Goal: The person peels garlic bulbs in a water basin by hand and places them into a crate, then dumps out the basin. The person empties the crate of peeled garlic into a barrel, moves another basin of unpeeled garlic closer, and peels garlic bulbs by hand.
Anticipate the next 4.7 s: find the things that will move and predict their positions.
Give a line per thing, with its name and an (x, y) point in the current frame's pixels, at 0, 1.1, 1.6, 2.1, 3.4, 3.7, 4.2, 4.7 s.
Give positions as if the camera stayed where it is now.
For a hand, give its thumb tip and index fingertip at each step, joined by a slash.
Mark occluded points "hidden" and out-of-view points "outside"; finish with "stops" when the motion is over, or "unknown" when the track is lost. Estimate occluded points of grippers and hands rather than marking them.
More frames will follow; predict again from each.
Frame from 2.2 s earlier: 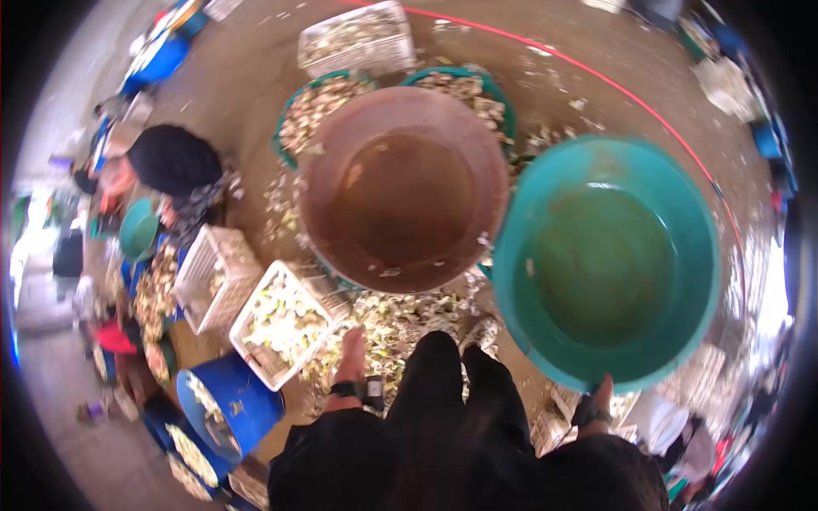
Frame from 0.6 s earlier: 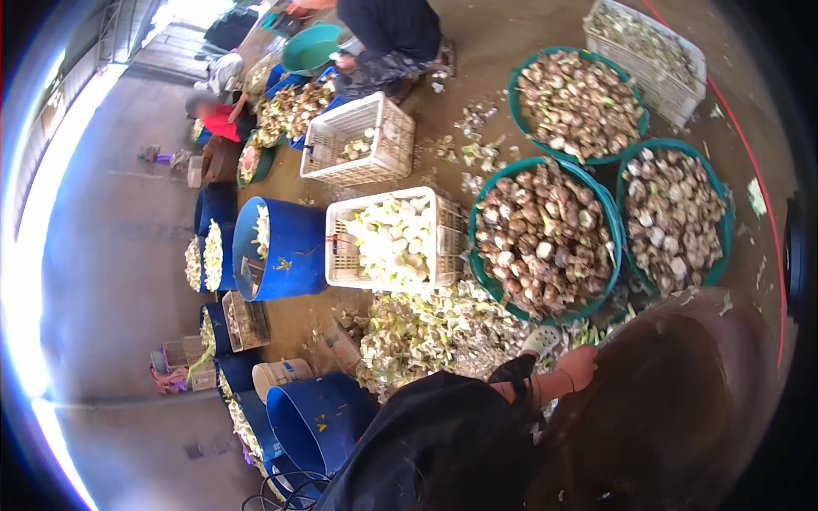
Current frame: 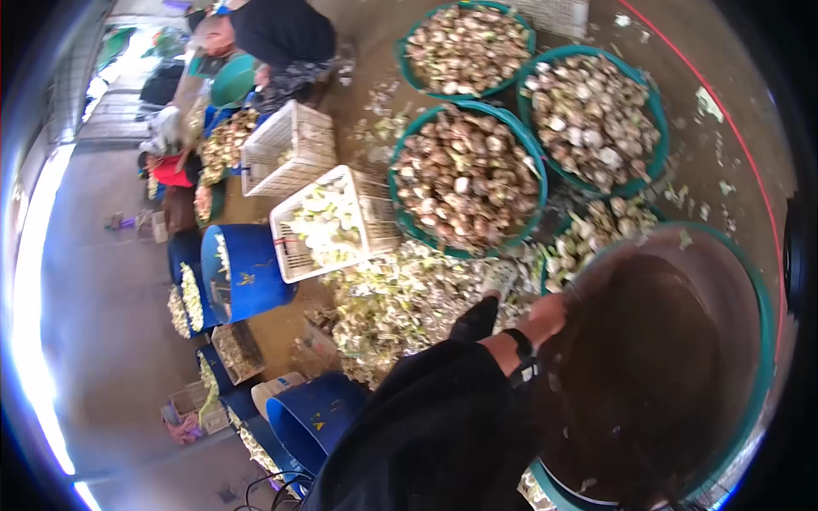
large brown basin: (645, 364) (574, 326) (574, 326) hidden hidden hidden hidden hidden
white plastic crate with red string: (332, 224) (332, 224) (332, 224) (329, 222) (238, 336) (229, 323) (237, 320) (181, 316)
wooden folding stool with blue cords: (224, 295) (224, 295) (224, 295) (224, 295) (224, 295) (224, 295) (207, 292) (172, 259)
left hand: (563, 309)/(559, 306) (308, 367)/(308, 376) (279, 280)/(278, 283) (281, 236)/(285, 240) (222, 372)/(225, 374) (209, 346)/(211, 348) (189, 330)/(191, 333) (151, 324)/(156, 333)
right hand: (672, 476)/(670, 483) (384, 300)/(393, 300) (345, 213)/(361, 213) (341, 198)/(344, 204) (210, 301)/(218, 295) (205, 297)/(214, 295) (202, 288)/(206, 286) (168, 255)/(171, 254)

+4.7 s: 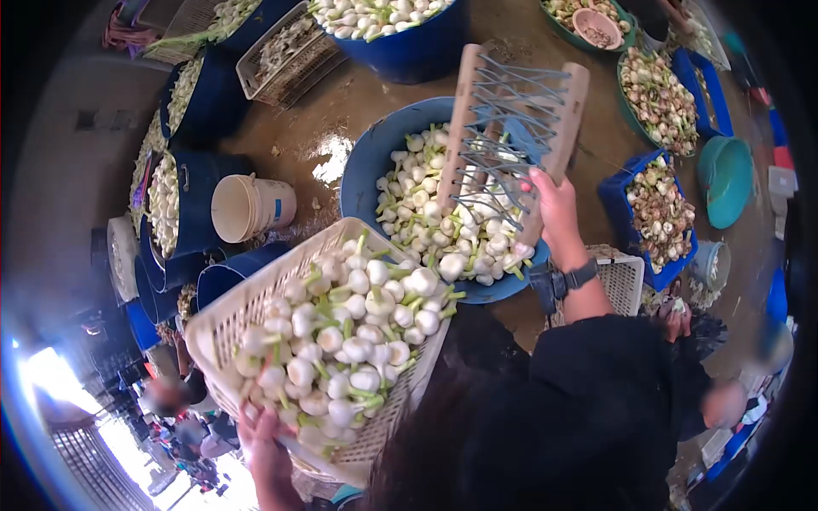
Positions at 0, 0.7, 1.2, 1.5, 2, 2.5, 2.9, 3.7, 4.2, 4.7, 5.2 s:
white plastic crate with red string: (330, 347) (388, 255) (471, 239) (453, 216) (432, 183) (468, 166) (426, 196) (270, 452) (330, 465) (382, 452) (408, 426)
wooden folding stool with blue cords: (511, 143) (670, 267) (690, 282) (718, 187) (695, 206) (674, 286) (680, 276) (335, 223) (242, 272) (290, 252) (320, 249)
left hand: (270, 409)/(253, 389) (472, 125)/(458, 112) (527, 121)/(523, 137) (304, 238)/(293, 201) (356, 280)/(371, 273) (376, 250)/(379, 239) (292, 268)/(300, 264) outside (309, 510)/(312, 510) (371, 499)/(377, 500) (387, 464)/(394, 465)
right hand: (534, 167)/(530, 166) (674, 328)/(671, 309) (675, 334)/(676, 318) (709, 232)/(706, 220) (696, 268)/(693, 256) (675, 323)/(672, 315) (675, 313)/(678, 305) (364, 244)/(369, 236) (242, 265)/(248, 265) (290, 245)/(295, 248) (327, 242)/(328, 244)

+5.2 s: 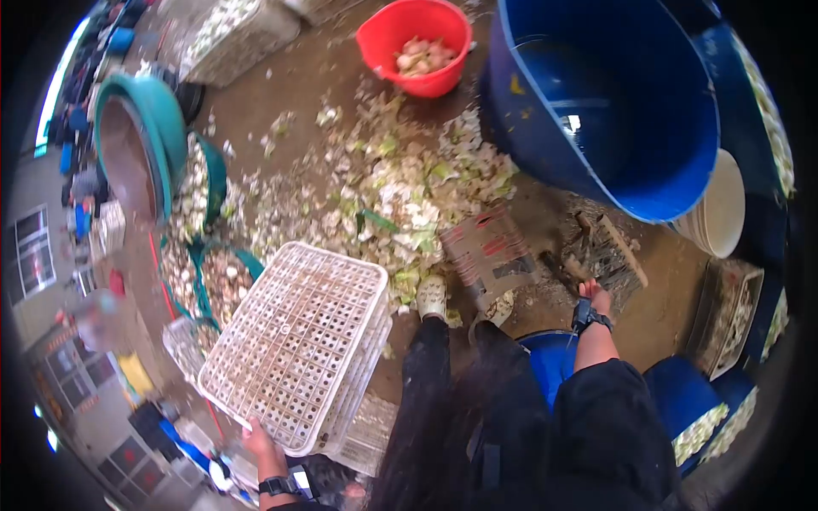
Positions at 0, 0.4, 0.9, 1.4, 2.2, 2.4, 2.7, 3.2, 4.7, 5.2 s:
white plastic crate with red string: (297, 347) (343, 398) (348, 421) (357, 411) (335, 380) (360, 382) (345, 376) (336, 373) stops
wooden folding stool with blue cords: (598, 255) (579, 281) (579, 281) (579, 281) (579, 281) (579, 281) (579, 281) (579, 281) hidden hidden
small stool with red straps: (489, 255) (489, 255) (489, 255) (475, 264) (449, 278) (441, 283) (461, 272) (442, 258) (442, 258) hidden
red plastic bucket: (415, 46) (415, 46) (415, 46) (415, 46) (415, 46) (415, 46) (415, 46) (415, 46) (396, 58) (375, 58)
left hand: (251, 415)/(252, 412) (292, 468)/(289, 464) (349, 437)/(339, 437) (293, 451)/(295, 458) (350, 420)/(347, 420) (387, 415)/(382, 416) (317, 355)/(328, 356) (406, 263)/(420, 253) (301, 300)/(300, 299) (266, 286)/(266, 294)
right hand: (600, 283)/(597, 279) (493, 271)/(493, 270) (248, 415)/(231, 386) (300, 419)/(283, 393) (340, 373)/(348, 362) (384, 316)/(398, 305) (400, 212)/(427, 221) (433, 179)/(447, 187) (382, 78)/(390, 64) (259, 207)/(244, 204)

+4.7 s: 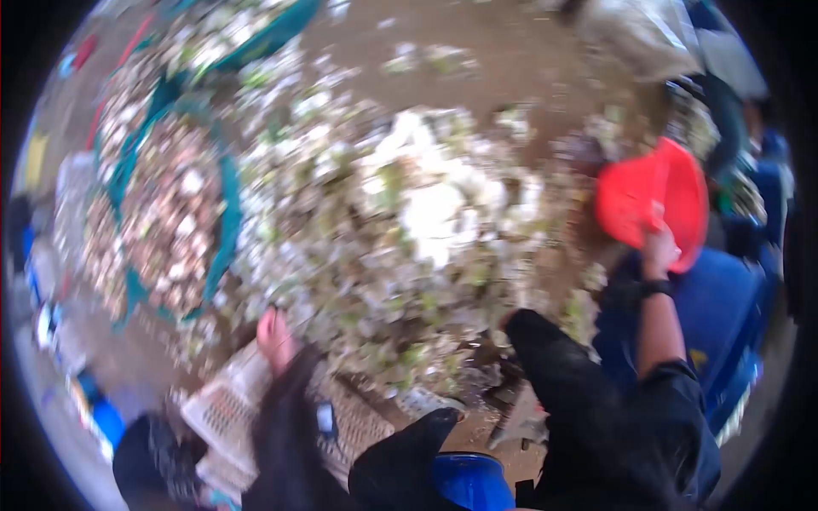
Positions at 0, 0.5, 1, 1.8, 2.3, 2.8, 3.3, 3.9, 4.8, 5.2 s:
white plastic crate with red string: (262, 415) (262, 415) (262, 415) (262, 415) (305, 475) (300, 465) stops
red plastic bucket: (652, 204) (643, 181) stops
teal basin of unpeeled garlic: (176, 211) (183, 210) (181, 221) (303, 322) (321, 338) (326, 328) stops
garlic bulb: hidden hidden hidden hidden hidden hidden (395, 445) (421, 462) (370, 445) (383, 463)
left hand: (273, 316)/(269, 311) (229, 261)/(217, 269) (242, 272)/(232, 280) (402, 415)/(386, 415) (337, 486)/(321, 491) (299, 464)/(300, 468) (367, 464)/(377, 442) (397, 472)/(403, 454) (359, 454)/(362, 444) (369, 470)/(377, 471)
right hand: (646, 220)/(660, 220) (407, 187)/(382, 145) (237, 249)/(240, 247) (400, 385)/(398, 380) (398, 387)/(404, 379) (407, 393)/(405, 385) (401, 435)/(408, 426) (427, 453)/(427, 457) (449, 482)/(439, 480) (418, 475)/(429, 460)

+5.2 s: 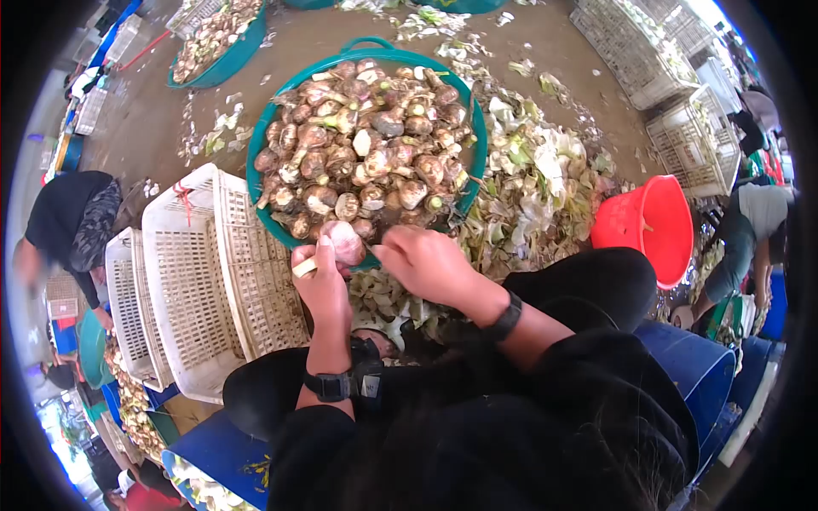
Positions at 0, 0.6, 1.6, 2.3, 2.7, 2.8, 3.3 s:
garlic bulb: (341, 243) (338, 251) (326, 269) (217, 268) stops
garlic bulb: hidden hidden hidden (345, 255) (354, 258) (350, 255) (368, 267)
left hand: (324, 234)/(326, 249) (312, 242)/(318, 255) (297, 262)/(308, 258) (352, 238)/(346, 235) (357, 247)/(356, 228) (354, 249)/(349, 225) (370, 251)/(376, 237)
right hand: (384, 249)/(402, 250) (398, 255)/(410, 258) (378, 274)/(383, 256) (371, 263)/(370, 258) (408, 261)/(415, 260) (414, 258)/(420, 257) (383, 262)/(387, 274)

